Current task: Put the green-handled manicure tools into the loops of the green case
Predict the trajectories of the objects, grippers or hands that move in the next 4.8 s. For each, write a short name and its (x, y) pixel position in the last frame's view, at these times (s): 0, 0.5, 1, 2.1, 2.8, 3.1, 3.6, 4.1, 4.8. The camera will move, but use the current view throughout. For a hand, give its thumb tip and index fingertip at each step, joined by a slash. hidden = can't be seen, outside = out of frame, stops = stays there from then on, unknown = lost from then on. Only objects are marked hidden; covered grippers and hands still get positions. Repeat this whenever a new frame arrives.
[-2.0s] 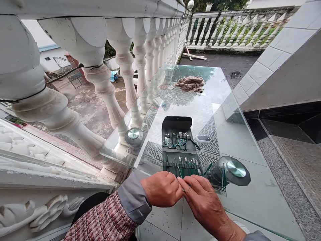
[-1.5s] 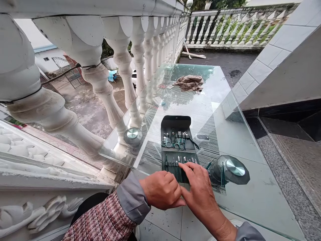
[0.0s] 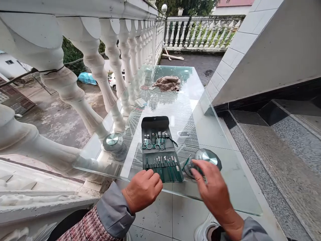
slim green-handled metal-tipped tool: hidden hidden hidden (182, 189) (152, 178) (152, 178) (152, 176) (153, 175) hidden
left hand: (161, 182)/(156, 188) (169, 197)/(161, 196) (168, 197)/(161, 197) (166, 198)/(158, 196) (152, 190)/(148, 191) stops
right hand: (195, 171)/(192, 163) (196, 173)/(194, 170) (187, 184)/(185, 176) (198, 233)/(184, 206) (166, 201)/(152, 193) (164, 202)/(152, 197) (161, 200)/(151, 194) (158, 191)/(153, 186) (160, 181)/(152, 177)

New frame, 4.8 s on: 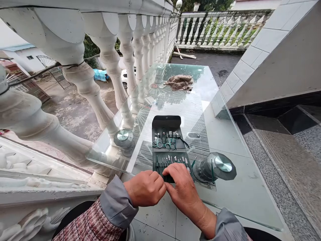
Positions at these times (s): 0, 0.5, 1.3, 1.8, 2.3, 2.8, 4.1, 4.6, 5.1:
green-handled flat-blade manicure tool: (193, 164) (193, 164) (193, 164) (195, 167) (197, 198) (191, 192) (179, 177) (178, 174) (176, 170)
left hand: (164, 186)/(159, 189) (162, 187)/(158, 190) (164, 188)/(161, 187) (172, 195)/(171, 188) (175, 198)/(171, 193) (176, 199)/(171, 195) (175, 199)/(171, 194) stops
right hand: (171, 180)/(164, 175) (170, 181)/(165, 173) (211, 160)/(209, 154) (195, 182)/(193, 168) (203, 202)/(194, 196) (201, 205)/(194, 203) (192, 194)/(180, 187) (184, 186)/(179, 180) (179, 176)/(180, 175)

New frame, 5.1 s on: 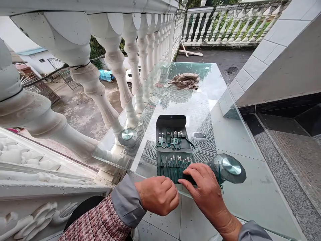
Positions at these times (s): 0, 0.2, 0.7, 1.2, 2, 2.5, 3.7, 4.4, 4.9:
long green-handled cuticle pusher: (219, 171) (219, 171) (219, 171) (218, 170) (211, 193) (208, 190) (183, 174) (182, 173) (189, 172)
left hand: (177, 199)/(175, 192) (179, 198)/(180, 190) (184, 197)/(185, 181) (190, 220)/(186, 203) (184, 197)/(185, 185) (183, 195)/(185, 187) (179, 191)/(180, 184) (179, 187)/(181, 181) (178, 188)/(180, 181)
right hand: (183, 177)/(185, 175) (196, 175)/(195, 170) (234, 169)/(233, 168) (211, 189)/(210, 175) (219, 215)/(208, 206) (214, 203)/(203, 197) (192, 190)/(182, 185) (195, 192)/(179, 182) (203, 190)/(194, 184)

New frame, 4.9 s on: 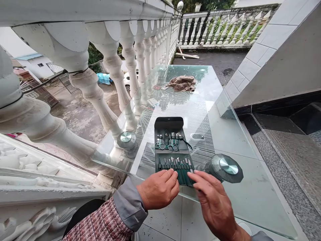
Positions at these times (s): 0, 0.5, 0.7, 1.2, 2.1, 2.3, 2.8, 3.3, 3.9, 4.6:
long green-handled cuticle pusher: (186, 173) (190, 176) (178, 174) (166, 178) (163, 175) (163, 174) (162, 172) stops
left hand: (176, 189)/(179, 182) (180, 196)/(183, 186) (185, 222)/(186, 210) (180, 232)/(180, 217) (180, 225)/(180, 214) (180, 223)/(181, 213) (182, 228)/(181, 214) (184, 231)/(183, 218) (187, 232)/(186, 220) (179, 185)/(177, 173)
right hand: (200, 191)/(191, 185) (201, 185)/(202, 178) (191, 187)/(185, 183) (180, 200)/(167, 193) (172, 184)/(166, 173) (170, 182)/(166, 170) (170, 182)/(168, 169) (167, 181)/(167, 168) (236, 167)/(237, 163) (220, 173)/(216, 168)

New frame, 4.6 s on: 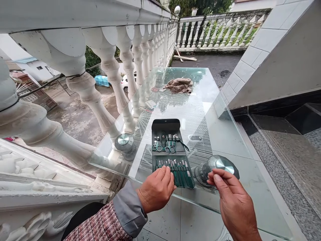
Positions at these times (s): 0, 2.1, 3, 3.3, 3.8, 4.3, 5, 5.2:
right hand: (216, 175)/(212, 170) (215, 151)/(213, 144) (197, 154)/(196, 152) (193, 151)/(190, 149) (186, 145)/(186, 144) (190, 148)/(187, 146) (192, 191)/(182, 177) (185, 195)/(173, 181)

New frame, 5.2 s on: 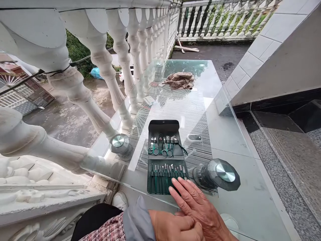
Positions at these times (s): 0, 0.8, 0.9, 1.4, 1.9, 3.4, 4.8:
bunch of green-handled manicure blades: (174, 175) (174, 175) (174, 175) (174, 177) (174, 179) (176, 198) (200, 207)
left hand: outside (152, 170)/(157, 159) stops
right hand: (182, 205)/(170, 191) (176, 202)/(167, 188) (178, 201)/(168, 188) (181, 206)/(169, 193) (177, 207)/(170, 192) (191, 227)/(174, 209) (204, 222)/(195, 201)

